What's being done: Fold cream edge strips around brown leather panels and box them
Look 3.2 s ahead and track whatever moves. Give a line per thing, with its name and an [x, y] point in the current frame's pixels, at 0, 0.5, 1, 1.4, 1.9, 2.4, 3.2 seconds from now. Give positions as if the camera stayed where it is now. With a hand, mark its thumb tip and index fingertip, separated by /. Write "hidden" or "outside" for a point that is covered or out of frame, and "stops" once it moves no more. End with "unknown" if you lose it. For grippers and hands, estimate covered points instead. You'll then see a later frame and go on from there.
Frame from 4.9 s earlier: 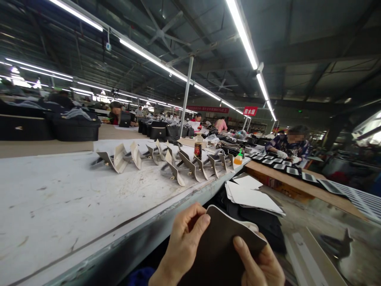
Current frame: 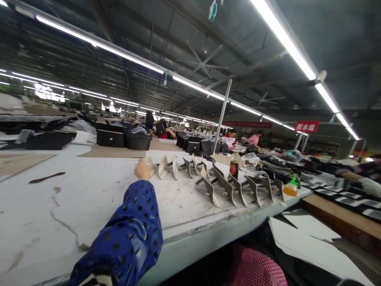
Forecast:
curved cream panel with clasp: [149, 167] [181, 143] outside outside outside outside outside
left hand: [153, 161]/[149, 158] [176, 132]/[173, 134] [238, 246]/[247, 266] [249, 283]/outside [244, 273]/outside outside outside

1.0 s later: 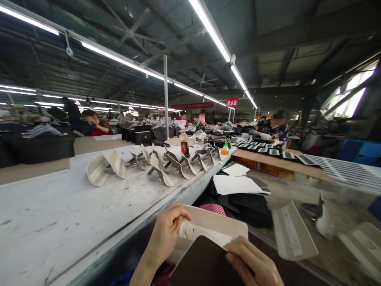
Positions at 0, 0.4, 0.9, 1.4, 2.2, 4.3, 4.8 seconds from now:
brown leather panel: hidden [202, 272] [196, 271] [196, 271] [198, 262] [198, 252] [197, 250]
curved cream panel with clasp: [211, 228] [203, 232] [203, 234] [198, 243] [194, 242] [202, 219] [201, 218]
left hand: [180, 212]/[188, 223] [186, 237]/[194, 241] [179, 233]/[182, 247] [177, 251]/[179, 261] [180, 259]/[198, 251] [184, 221]/[189, 236] [184, 222]/[186, 236]

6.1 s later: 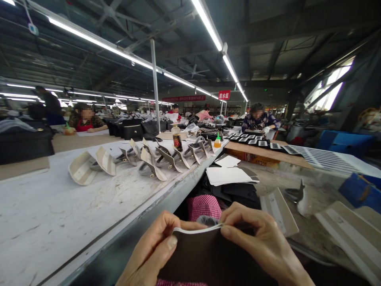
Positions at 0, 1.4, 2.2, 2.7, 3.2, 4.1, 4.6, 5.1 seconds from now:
brown leather panel: [205, 256] [200, 244] [195, 226] [210, 236] [217, 240] [221, 242] [225, 245] [227, 248]
curved cream panel with clasp: [199, 230] [197, 221] [211, 207] [219, 204] [225, 204] [230, 205] [233, 207] [232, 210]
left hand: [178, 227]/[184, 238] [186, 221]/[187, 232] [184, 213]/[187, 219] [173, 228]/[182, 235] [177, 235]/[181, 230] [191, 239]/[201, 232] [202, 234]/[214, 224] [210, 234]/[221, 225]
right hand: [220, 226]/[226, 239] [208, 215]/[210, 230] unknown

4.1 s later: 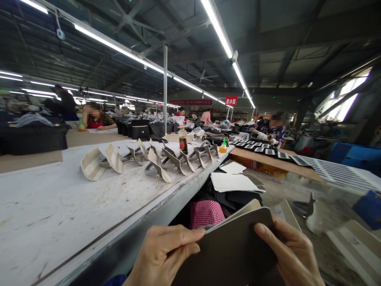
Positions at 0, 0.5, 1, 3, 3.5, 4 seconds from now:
brown leather panel: [229, 250] [234, 253] [236, 257] [224, 263] [224, 267] [217, 266]
curved cream panel with clasp: [239, 213] [243, 215] [241, 217] [217, 239] [225, 245] [221, 240]
left hand: [199, 244]/[210, 237] [212, 240]/[223, 231] [220, 241]/[231, 232] unknown
right hand: [251, 222]/[246, 217] [252, 228]/[248, 229] [246, 232]/[251, 248] [226, 237]/[245, 244] [227, 256]/[223, 251] [229, 239]/[231, 252]

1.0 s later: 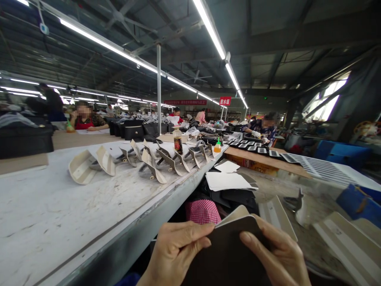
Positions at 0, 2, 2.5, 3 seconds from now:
brown leather panel: [229, 254] [218, 261] [217, 265] [210, 265]
curved cream panel with clasp: [234, 215] [211, 238] [217, 244] [214, 239]
right hand: [238, 230]/[243, 245] [219, 236]/[237, 242] [219, 255]/[216, 250] [222, 237]/[224, 250]

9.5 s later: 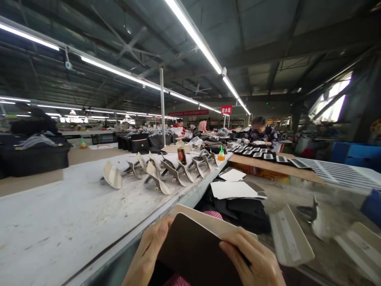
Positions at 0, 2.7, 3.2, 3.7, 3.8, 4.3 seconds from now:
brown leather panel: [193, 253] [173, 261] [169, 261] [180, 267] [178, 269] [178, 273]
curved cream panel with clasp: [211, 223] [174, 229] [169, 230] [179, 233] [177, 235] [175, 244]
left hand: [167, 221]/[178, 220] [160, 230]/[162, 244] [156, 231]/[156, 249] [157, 226]/[167, 233] [156, 229]/[170, 231] [154, 242]/[159, 255]

